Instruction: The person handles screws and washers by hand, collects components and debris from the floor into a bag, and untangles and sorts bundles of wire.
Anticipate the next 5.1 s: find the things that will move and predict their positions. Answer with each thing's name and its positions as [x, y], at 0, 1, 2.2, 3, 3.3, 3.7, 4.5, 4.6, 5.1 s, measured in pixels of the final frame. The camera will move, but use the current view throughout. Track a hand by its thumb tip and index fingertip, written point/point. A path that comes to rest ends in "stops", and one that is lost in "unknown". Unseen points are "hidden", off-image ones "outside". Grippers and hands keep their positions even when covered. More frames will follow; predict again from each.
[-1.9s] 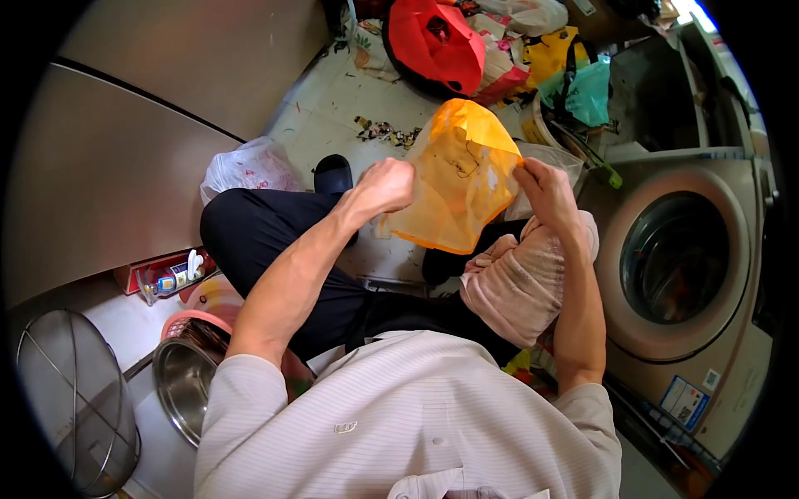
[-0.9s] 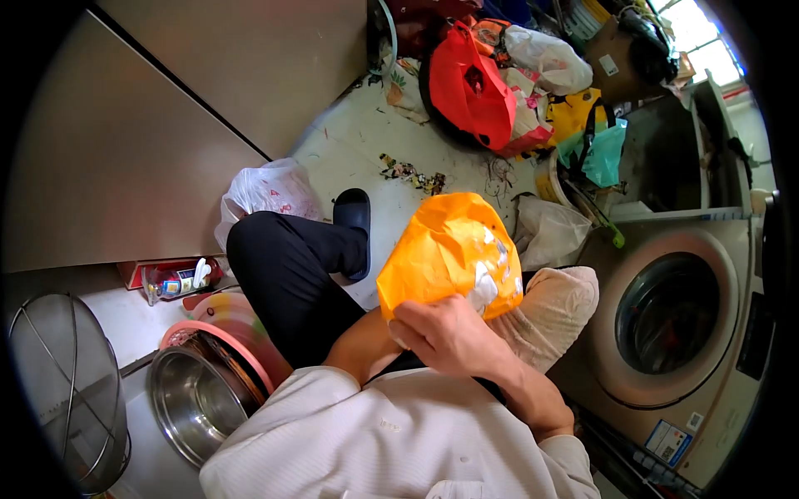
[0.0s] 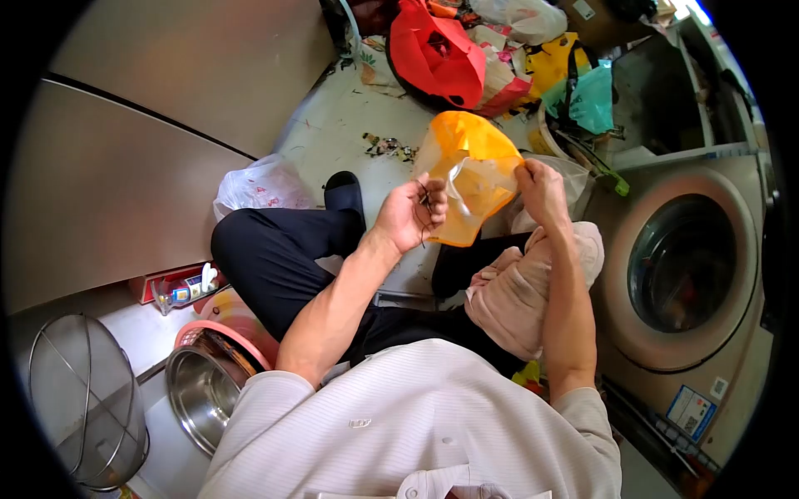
orange and white tote bag: [469, 175] [482, 171] [483, 162] [473, 170] [474, 176] [465, 183] stops
handful of wire scraps and screws: [427, 200] [423, 172] [444, 79] [385, 155] [405, 160] [428, 163] [442, 157] [442, 159] [432, 176]
left hand: [420, 176]/[438, 185] [410, 152]/[444, 146] [440, 66]/[452, 70] [370, 127]/[392, 130] [383, 133]/[414, 129] [401, 148]/[427, 120] [434, 164]/[440, 115] [435, 163]/[443, 117] [400, 136]/[447, 130]
right hand: [520, 166]/[522, 172] [524, 161]/[524, 167] [519, 158]/[520, 165] [513, 160]/[514, 166] [511, 162]/[512, 167] [506, 163]/[504, 171] [494, 165]/[491, 174] [494, 165]/[491, 174] [505, 158]/[504, 171]

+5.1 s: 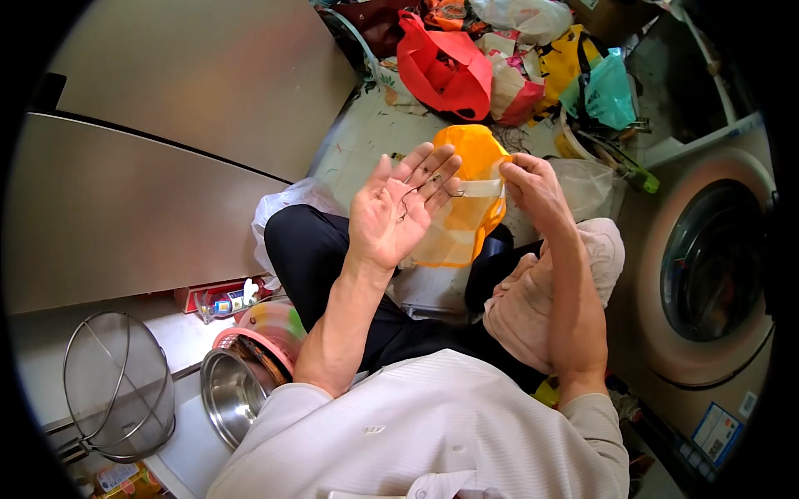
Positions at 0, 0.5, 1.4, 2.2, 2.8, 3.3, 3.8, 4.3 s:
orange and white tote bag: [468, 196] [472, 193] [497, 197] [502, 192] [453, 184] [446, 225] [452, 219] [449, 226]
handful of wire scraps and screws: [422, 190] [408, 190] [434, 243] [500, 199] [428, 194] hidden hidden hidden
small metal rod: [458, 193] [439, 202] hidden hidden [533, 185] [504, 193] hidden hidden
left hand: [386, 156]/[433, 144] [354, 159]/[414, 146] [423, 224]/[443, 222] [451, 229]/[426, 205] [387, 177]/[392, 182] [397, 193]/[405, 200] [400, 184]/[405, 191] [393, 185]/[396, 192]
right hand: [504, 165]/[506, 178] [509, 162]/[507, 173] [543, 153]/[549, 172] [540, 159]/[541, 172] [546, 161]/[524, 173] [516, 178]/[500, 179] [646, 136]/[631, 131] unknown

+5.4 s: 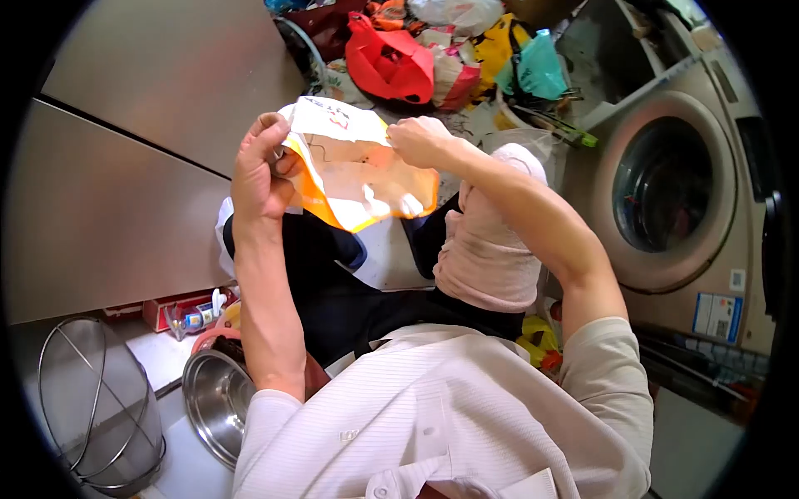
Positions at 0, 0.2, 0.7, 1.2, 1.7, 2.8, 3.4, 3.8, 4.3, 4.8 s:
orange and white tote bag: [356, 168] [338, 162] [303, 129] [278, 145] [279, 147] [283, 145] [310, 129] [336, 113] [329, 140] [332, 144]
handful of wire scraps and screws: [318, 151] [309, 138] [276, 127] [263, 150] [265, 148] [269, 143] [288, 125] hidden hidden hidden
pile of small electronic components: [374, 151] [374, 151] [374, 151] [374, 151] [364, 141] [355, 146] [358, 76] [318, 126] stops
left hand: [279, 123]/[281, 120] [287, 129]/[273, 116] [239, 120]/[238, 133] [231, 136]/[226, 151] [225, 142]/[225, 156] [233, 141]/[233, 153] [269, 121]/[262, 132] [303, 111]/[296, 121] [291, 119]/[287, 128] [290, 156]/[287, 156]
right hand: [395, 154]/[395, 141] [372, 110]/[371, 112] [358, 87]/[361, 87] [382, 160]/[398, 141] [385, 157]/[387, 148] [364, 164]/[359, 160] [380, 106]/[367, 102] [320, 147]/[321, 139] [375, 143]/[381, 137] [356, 113]/[365, 117]

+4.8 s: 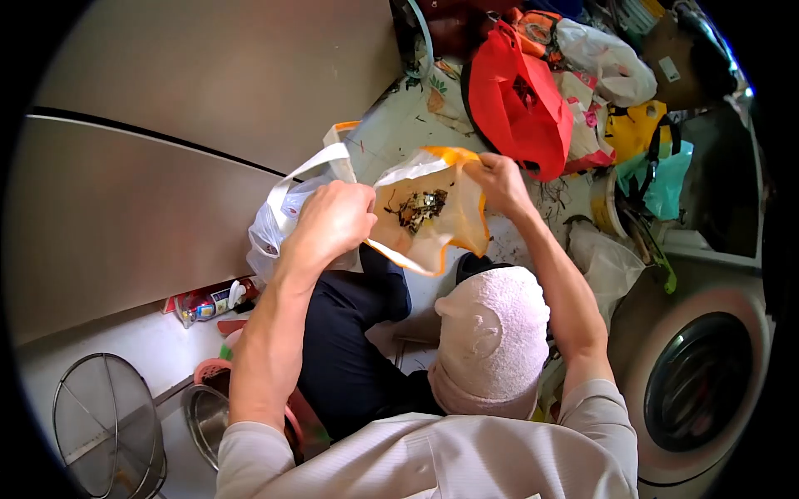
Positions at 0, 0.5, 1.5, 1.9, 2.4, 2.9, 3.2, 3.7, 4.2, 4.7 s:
orange and white tote bag: [424, 208] [416, 198] [448, 236] [458, 243] [454, 217] [448, 228] [417, 212] [413, 180] [397, 163] [403, 157]
pile of small electronic components: [421, 208] [409, 190] [450, 235] hidden hidden hidden hidden hidden [399, 154] [399, 151]
green circuit board scraps: hidden hidden hidden hidden hidden hidden hidden [405, 80] [406, 88] [407, 96]
left hand: [366, 215]/[362, 209] [343, 190]/[345, 185] [392, 225]/[404, 219] [475, 231]/[479, 232] [535, 249]/[534, 253] [517, 279]/[513, 283] [467, 272]/[464, 277] [401, 232]/[395, 227] [384, 184]/[383, 191] [385, 175]/[388, 181]
right hand: [466, 169]/[473, 173] [479, 157]/[479, 166] [484, 205]/[486, 204] [495, 204]/[492, 201] [472, 205]/[473, 192] [472, 186]/[471, 179] [430, 173]/[437, 169] [425, 117]/[429, 118] [399, 90]/[408, 79] [395, 121]/[397, 105]

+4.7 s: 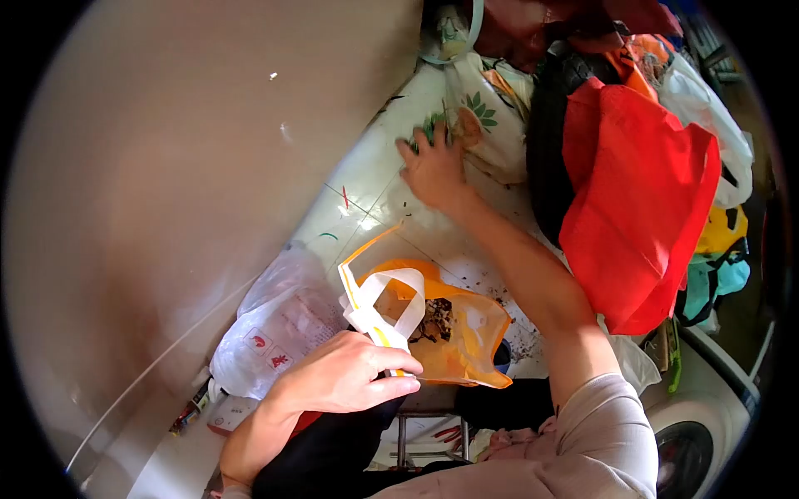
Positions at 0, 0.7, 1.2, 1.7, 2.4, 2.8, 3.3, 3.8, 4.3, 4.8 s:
orange and white tote bag: [437, 324] [444, 315] [439, 335] [450, 346] [438, 362] [431, 368] [432, 356] [432, 353] [430, 353] [416, 405]
pile of small electronic components: [433, 321] [443, 312] [438, 331] [442, 341] [429, 360] [429, 358] [425, 350] [424, 347] [423, 347] hidden
green circuit board scraps: [428, 128] [392, 122] [451, 198] [450, 212] [460, 218] [417, 402] [413, 392] [414, 388] [412, 388] hidden
left hand: [413, 386]/[414, 373] [415, 367]/[414, 359] [400, 345]/[393, 345] [393, 351]/[388, 357] [401, 368]/[391, 368] [395, 371]/[384, 370] [389, 374]/[384, 374] [390, 377]/[385, 376] [394, 376]/[388, 373] [409, 410]/[413, 388]
right hand: [401, 159]/[405, 130] [392, 130]/[398, 111] [465, 203]/[469, 186] [458, 210]/[460, 191] [452, 212]/[460, 188] [430, 319]/[426, 299] [489, 214]/[501, 188] [471, 206]/[487, 192] [471, 194]/[476, 192] [428, 307]/[430, 302]

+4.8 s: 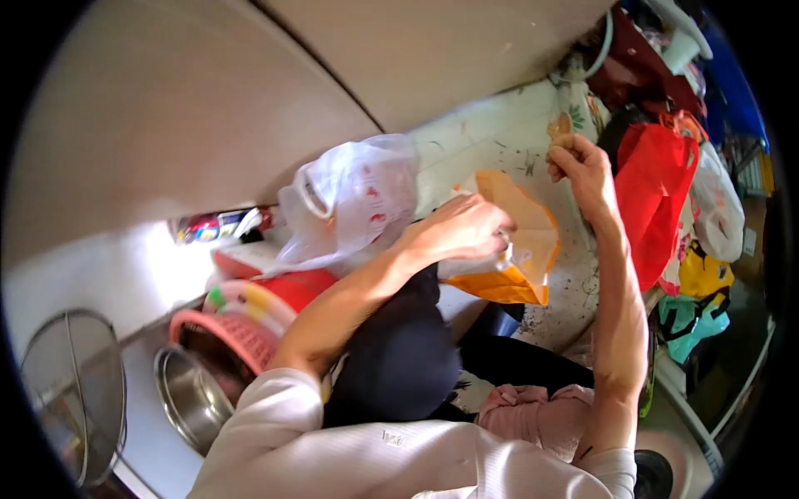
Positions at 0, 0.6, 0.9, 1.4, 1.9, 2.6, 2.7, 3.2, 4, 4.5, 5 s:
white plastic bag of copper wire: [350, 200] [356, 185] [356, 186] [367, 207] [364, 191] [361, 179] stops
left hand: [494, 247]/[497, 237] [322, 191]/[312, 183] [300, 171]/[303, 163] [326, 148]/[336, 149] [329, 156]/[335, 156] [271, 191]/[271, 198] [273, 199]/[275, 203] [284, 193]/[294, 197] [333, 186]/[338, 184] [380, 164]/[384, 162] [391, 202]/[386, 172]
right hand: [552, 151]/[549, 155] [448, 303]/[455, 293] [433, 316]/[441, 307] [368, 282]/[374, 269] [412, 242]/[412, 227] [444, 251]/[448, 237] [444, 249]/[449, 235] [491, 266]/[497, 254] [495, 279]/[503, 266] [519, 265]/[528, 254] [550, 264]/[558, 256]

